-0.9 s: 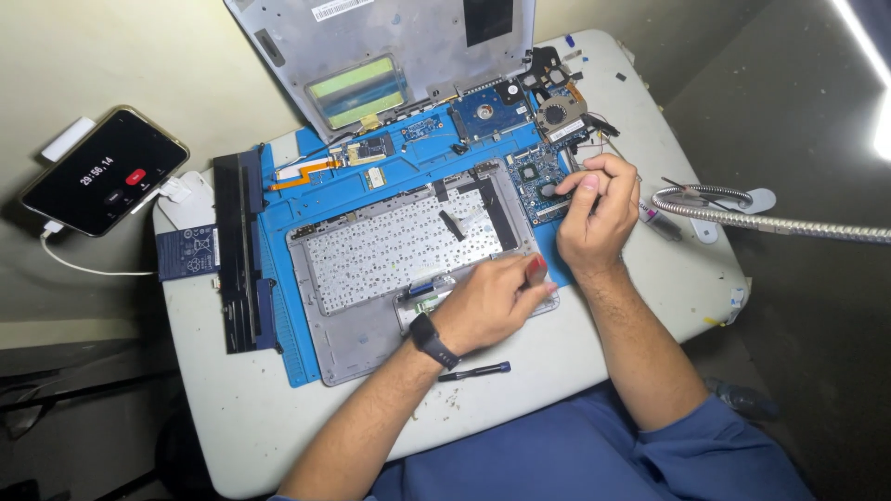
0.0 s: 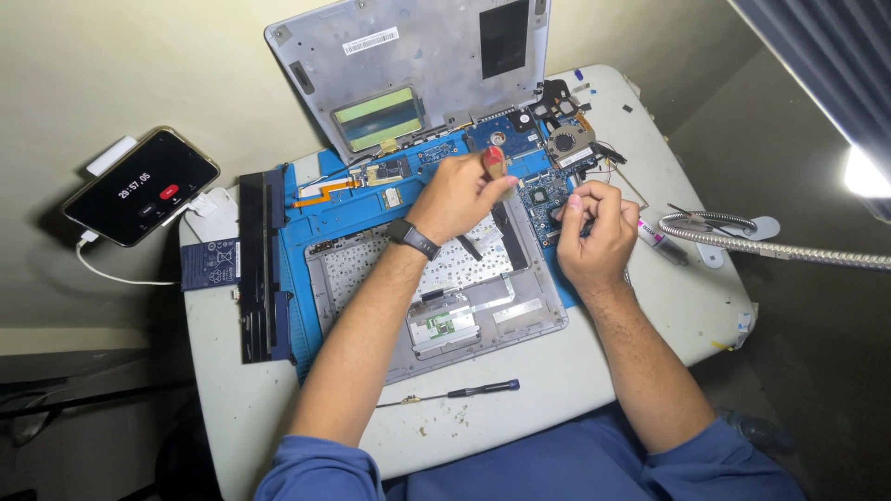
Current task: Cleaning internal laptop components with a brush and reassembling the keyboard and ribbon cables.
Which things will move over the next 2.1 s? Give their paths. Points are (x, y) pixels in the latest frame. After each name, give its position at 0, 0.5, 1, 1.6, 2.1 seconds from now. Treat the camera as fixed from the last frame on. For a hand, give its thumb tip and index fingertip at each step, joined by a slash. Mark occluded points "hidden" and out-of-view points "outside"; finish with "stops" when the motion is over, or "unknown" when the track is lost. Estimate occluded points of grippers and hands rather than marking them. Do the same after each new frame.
small wooden brush with red tip: (494, 166) (472, 153) (416, 170) (448, 179) (456, 190)
left hand: (510, 182)/(500, 188) (484, 170)/(474, 169) (437, 171)/(434, 178) (460, 192)/(447, 206) (463, 206)/(452, 214)
right hand: (577, 195)/(573, 194) (573, 200)/(572, 199) (556, 203)/(555, 202) (549, 206)/(551, 207) (546, 206)/(549, 207)

